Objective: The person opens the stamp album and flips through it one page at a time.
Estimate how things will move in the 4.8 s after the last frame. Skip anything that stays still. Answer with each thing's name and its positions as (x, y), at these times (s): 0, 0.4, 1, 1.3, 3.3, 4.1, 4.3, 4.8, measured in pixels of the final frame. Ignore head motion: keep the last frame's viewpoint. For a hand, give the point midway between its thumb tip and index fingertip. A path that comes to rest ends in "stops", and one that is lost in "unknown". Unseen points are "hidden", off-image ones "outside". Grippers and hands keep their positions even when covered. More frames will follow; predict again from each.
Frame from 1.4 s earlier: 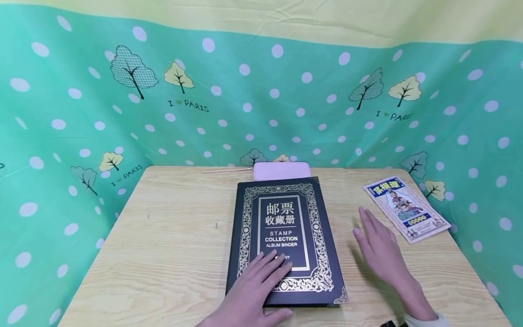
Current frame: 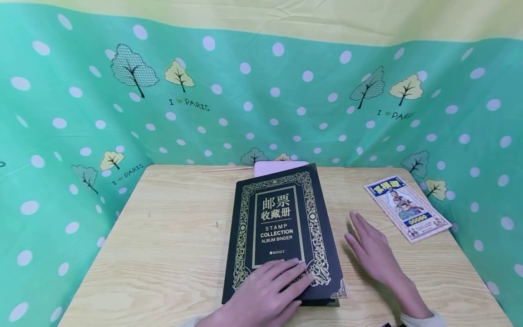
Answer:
black stamp album binder: (279, 232) (276, 229) (273, 232) (269, 232) (231, 241) stops
left hand: (306, 292) (301, 291) (284, 287) (277, 286) (87, 261) (126, 251) (159, 253) (207, 250)
right hand: (348, 225) (320, 245) (318, 250) stops

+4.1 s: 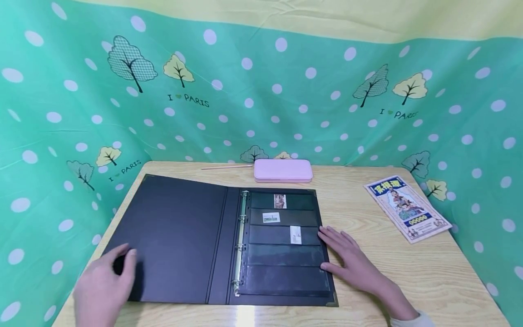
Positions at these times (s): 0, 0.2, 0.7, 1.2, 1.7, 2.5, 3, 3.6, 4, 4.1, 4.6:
left hand: (123, 249) (157, 252) (206, 249) (214, 244) (214, 249) (223, 257) unknown
right hand: (317, 250) (316, 249) (317, 249) (316, 249) (316, 249) (325, 242) (327, 218) (316, 203) (314, 206) stops

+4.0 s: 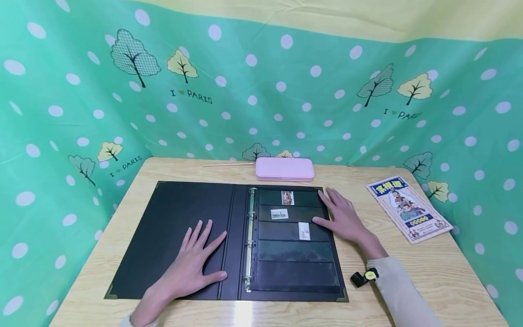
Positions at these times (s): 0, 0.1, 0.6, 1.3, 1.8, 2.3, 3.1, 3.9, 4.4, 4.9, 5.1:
black album page with brown and white stamps: (294, 238) (294, 238) (294, 238) (297, 237) (298, 237) (299, 234) (305, 226) (317, 222) (291, 229) (288, 227) (282, 225)
right hand: (315, 205) (315, 205) (313, 206) (311, 208) (314, 205) (321, 195) (321, 189) (315, 193) (312, 199) (307, 203) (307, 203)

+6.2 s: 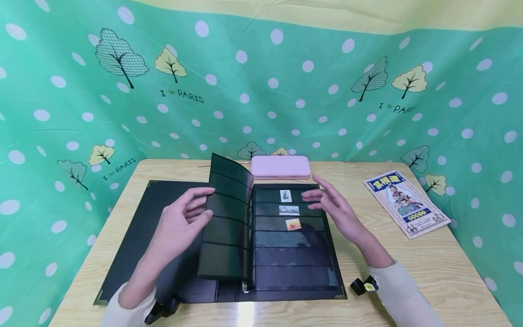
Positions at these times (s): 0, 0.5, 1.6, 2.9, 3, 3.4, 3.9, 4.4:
black album page with brown and white stamps: (228, 223) (219, 224) (205, 227) (203, 235) (203, 236) (207, 237) stops
left hand: (208, 202) (194, 199) (178, 196) (161, 224) (163, 226) (170, 231) (173, 233) (186, 228)
right hand: (315, 186) (312, 195) (306, 212) stops

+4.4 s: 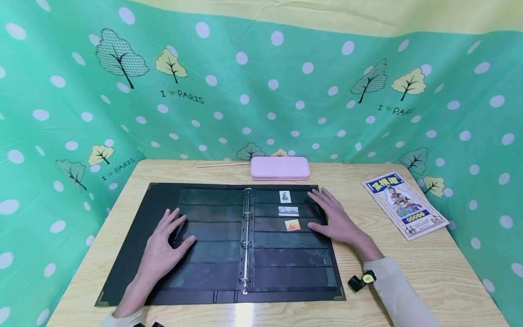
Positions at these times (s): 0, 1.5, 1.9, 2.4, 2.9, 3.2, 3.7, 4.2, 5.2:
black album page with grey and orange stamps: (291, 239) (291, 238) (290, 238) (291, 236) (291, 234) (291, 231) (288, 227) (272, 224) (242, 222)
right hand: (305, 209) (306, 208) (312, 201) (316, 200) (319, 193) (320, 191) (323, 188) (311, 198) (273, 233)

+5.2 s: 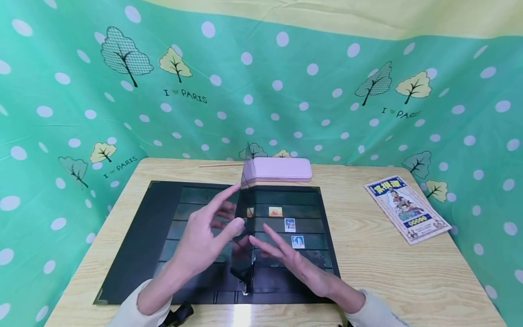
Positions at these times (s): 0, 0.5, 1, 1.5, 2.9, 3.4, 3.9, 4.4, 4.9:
black album page with grey and orange stamps: (244, 223) (229, 223) (222, 223) (223, 224) (204, 229) (202, 235) (207, 240) stops
left hand: (237, 202) (211, 205) (197, 203) (202, 205) (170, 210) (168, 223) (170, 239) (177, 235) (183, 230)
right hand: (275, 235) (286, 222) (289, 220) (298, 221) unknown

